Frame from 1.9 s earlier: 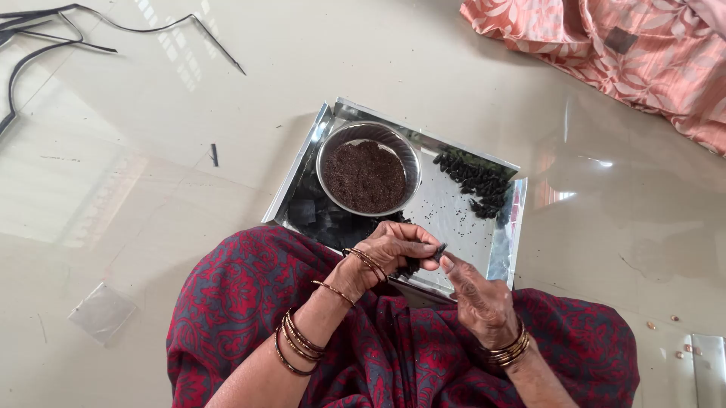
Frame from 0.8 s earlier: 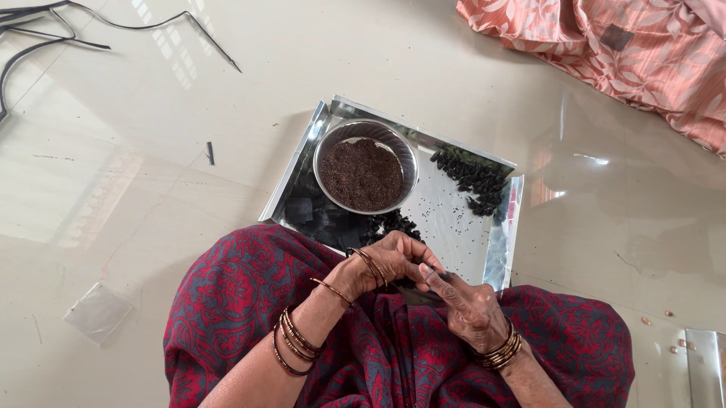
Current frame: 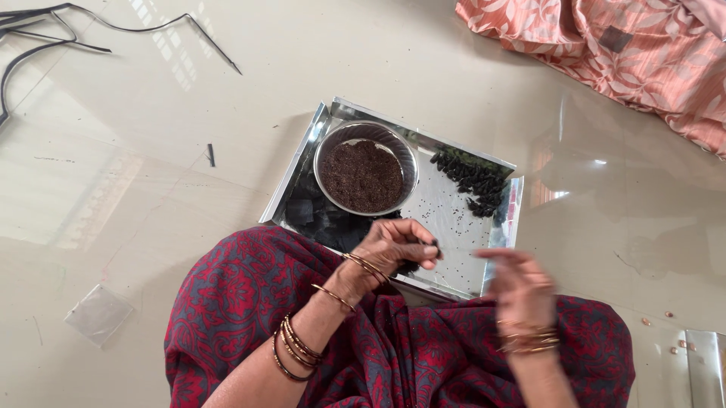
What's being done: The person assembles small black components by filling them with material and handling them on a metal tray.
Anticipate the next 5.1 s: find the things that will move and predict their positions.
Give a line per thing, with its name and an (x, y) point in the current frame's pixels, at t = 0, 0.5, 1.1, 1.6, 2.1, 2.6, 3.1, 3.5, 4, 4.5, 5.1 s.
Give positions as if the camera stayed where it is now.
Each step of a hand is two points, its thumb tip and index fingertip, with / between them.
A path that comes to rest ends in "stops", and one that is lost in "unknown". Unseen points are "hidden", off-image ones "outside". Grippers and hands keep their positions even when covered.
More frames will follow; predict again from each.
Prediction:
string of tied black cloth bundles: (403, 258) (400, 264) (398, 264) (395, 231) (393, 230) (397, 258) (388, 268) (393, 264) (396, 250) (395, 255) (397, 259)
small black cloth bundle: hidden hidden hidden hidden hidden hidden hidden (445, 230) (437, 252) (431, 248) (427, 255)
left hand: (429, 248)/(430, 243) (422, 250)/(421, 244) (426, 251)/(426, 249) (437, 270)/(434, 268) (435, 267)/(431, 267) (421, 248)/(427, 252) (424, 252)/(418, 252) (422, 248)/(420, 248) (429, 255)/(430, 250) (429, 249)/(427, 249) (424, 247)/(420, 249)
right hand: (499, 256)/(489, 254) (593, 261)/(604, 250) (475, 238)/(457, 236) (448, 236)/(435, 243) (445, 238)/(433, 244) (536, 244)/(533, 247) (426, 202)/(423, 188) (449, 235)/(451, 231) (450, 258)/(447, 253) (436, 257)/(437, 250) (427, 262)/(432, 251)

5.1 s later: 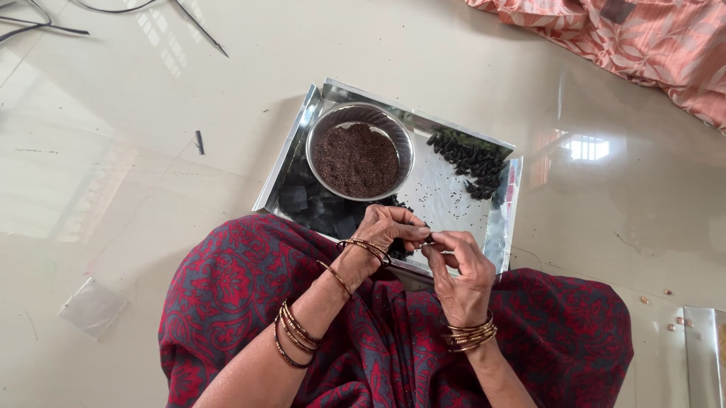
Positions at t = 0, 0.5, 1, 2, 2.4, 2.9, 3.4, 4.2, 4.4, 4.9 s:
string of tied black cloth bundles: (398, 244) (398, 241) (396, 241) (380, 217) (398, 242) (399, 244) (400, 242) (390, 213) (398, 240) (386, 212)
left hand: (426, 231)/(422, 234) (428, 235)/(423, 234) (428, 234)/(423, 233) (434, 247)/(429, 249) (420, 227)/(415, 229) (422, 228)/(416, 230) (423, 229)/(419, 230) (439, 255)/(434, 255) (431, 234)/(429, 236) (431, 237)/(431, 238)
right hand: (430, 246)/(435, 235) (431, 243)/(431, 242) (426, 246)/(423, 242) (459, 219)/(446, 211) (460, 248)/(446, 248) (466, 243)/(453, 246) (454, 232)/(443, 234) (447, 227)/(439, 230) (468, 245)/(459, 249) (494, 235)/(483, 219)

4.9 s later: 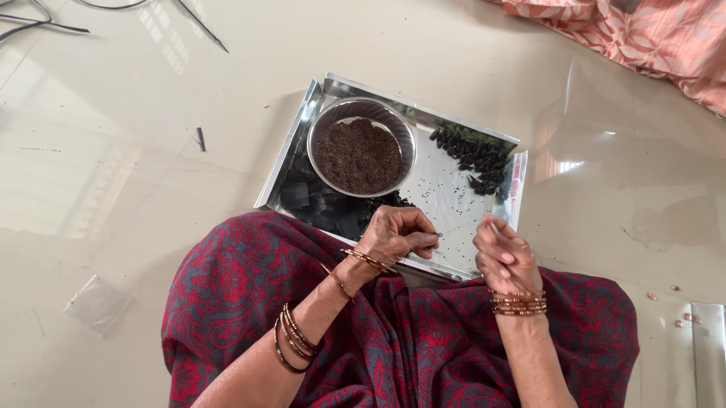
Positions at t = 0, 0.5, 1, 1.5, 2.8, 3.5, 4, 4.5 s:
string of tied black cloth bundles: (388, 211) (404, 244) (394, 214) (396, 212) (410, 236) (402, 212) (399, 240) (398, 239)
left hand: (434, 237)/(434, 238) (433, 239)/(428, 235) (438, 254)/(440, 237) (431, 255)/(436, 249) (412, 215)/(413, 214) (441, 251)/(437, 249) (427, 234)/(426, 234) (428, 235)/(429, 233)
right hand: (499, 235)/(488, 218) (452, 259)/(434, 229) (472, 277)/(439, 237) (478, 277)/(435, 249) (472, 234)/(451, 245) (448, 214)/(435, 217) (467, 218)/(450, 220) (444, 230)/(435, 209)

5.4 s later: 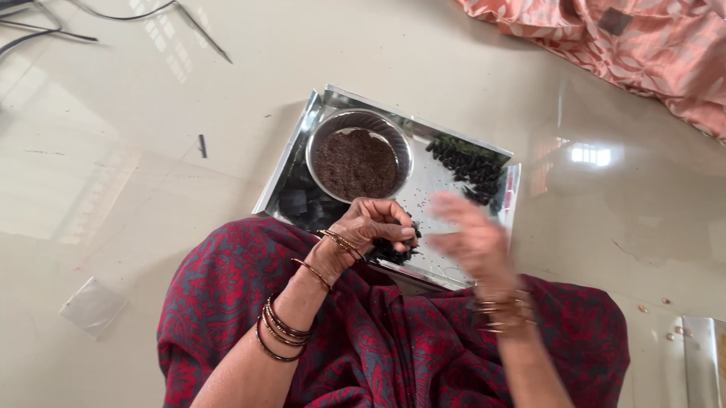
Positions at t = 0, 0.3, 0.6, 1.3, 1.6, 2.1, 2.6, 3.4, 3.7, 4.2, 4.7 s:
string of tied black cloth bundles: (391, 248) (385, 248) (392, 251) (381, 249) (390, 252) (385, 256) (393, 260) (391, 257) (407, 250) (396, 222) (400, 229)
left hand: (407, 230)/(406, 226) (397, 218)/(398, 215) (404, 225)/(404, 225) (391, 215)/(389, 214) (409, 232)/(408, 230) (411, 243)/(411, 235) (413, 239)/(416, 236) (418, 244)/(417, 244) (410, 234)/(408, 235) (429, 262)/(426, 261) (415, 239)/(416, 243)
right hand: (437, 233)/(440, 201) (455, 257)/(445, 261) (514, 232)/(496, 217) (411, 250)/(408, 244) (469, 227)/(457, 200) (437, 259)/(415, 223) (439, 265)/(419, 241) (524, 234)/(518, 220) (464, 252)/(452, 264) (451, 227)/(437, 236) (484, 240)/(466, 246)

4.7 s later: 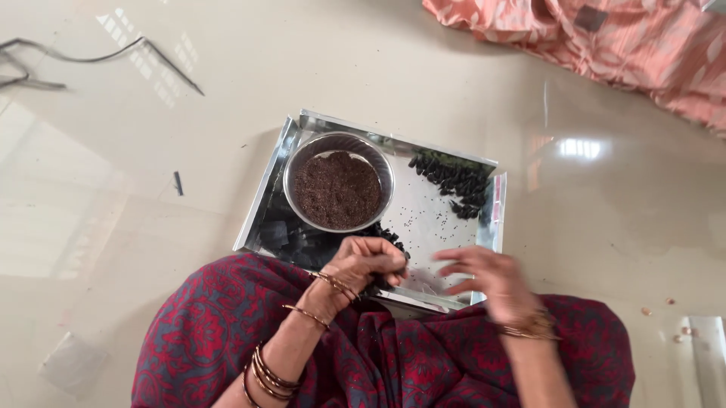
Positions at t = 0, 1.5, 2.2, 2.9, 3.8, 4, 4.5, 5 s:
string of tied black cloth bundles: (383, 249) (379, 276) (381, 280) (382, 277) (371, 256) (368, 247) (371, 249) (370, 257)
small black cloth bundle: hidden (422, 253) (411, 256) (400, 254) (424, 276) (425, 288) (418, 283) (411, 279)
left hand: (399, 259)/(400, 262) (410, 260)/(410, 257) (409, 259)/(409, 257) (394, 246)/(392, 248) (417, 271)/(416, 267) (422, 283)/(416, 281) (418, 279)/(416, 279) (411, 272)/(409, 269)
right hand: (471, 254)/(454, 260) (433, 264)/(431, 255) (417, 268)/(413, 262) (450, 258)/(439, 265) (447, 266)/(433, 269) (444, 241)/(431, 242) (460, 251)/(448, 249) (466, 253)/(456, 217)

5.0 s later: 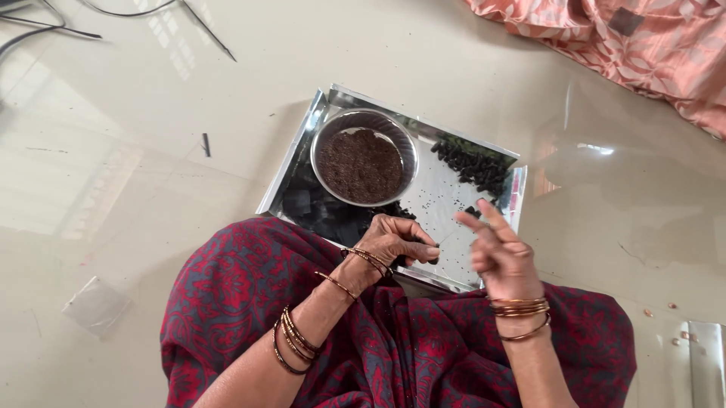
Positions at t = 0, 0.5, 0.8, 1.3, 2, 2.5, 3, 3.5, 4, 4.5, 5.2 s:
string of tied black cloth bundles: (395, 232) (399, 236) (395, 233) (404, 255) (407, 260) (400, 248) (404, 255) (402, 253) (395, 236) (397, 223) (404, 254)
small black cloth bundle: (433, 257) (434, 264) (432, 268) (434, 257) (443, 250) (414, 223) (431, 237) (423, 233) (432, 252) (432, 258) (437, 230)
left hand: (434, 251)/(432, 248) (432, 255)/(427, 246) (431, 258)/(429, 250) (430, 248)/(436, 244) (441, 242)/(440, 242) (409, 213)/(407, 214) (427, 229)/(426, 228) (418, 225)/(416, 223) (433, 243)/(430, 242) (434, 245)/(428, 248) (433, 237)/(436, 228)
right hand: (491, 238)/(484, 203) (459, 275)/(437, 237) (466, 275)/(429, 239) (459, 276)/(445, 254) (485, 264)/(492, 269) (537, 272)/(539, 271) (445, 242)/(443, 233) (462, 250)/(454, 258) (463, 202)/(449, 212) (445, 210)/(435, 219) (445, 241)/(444, 235)

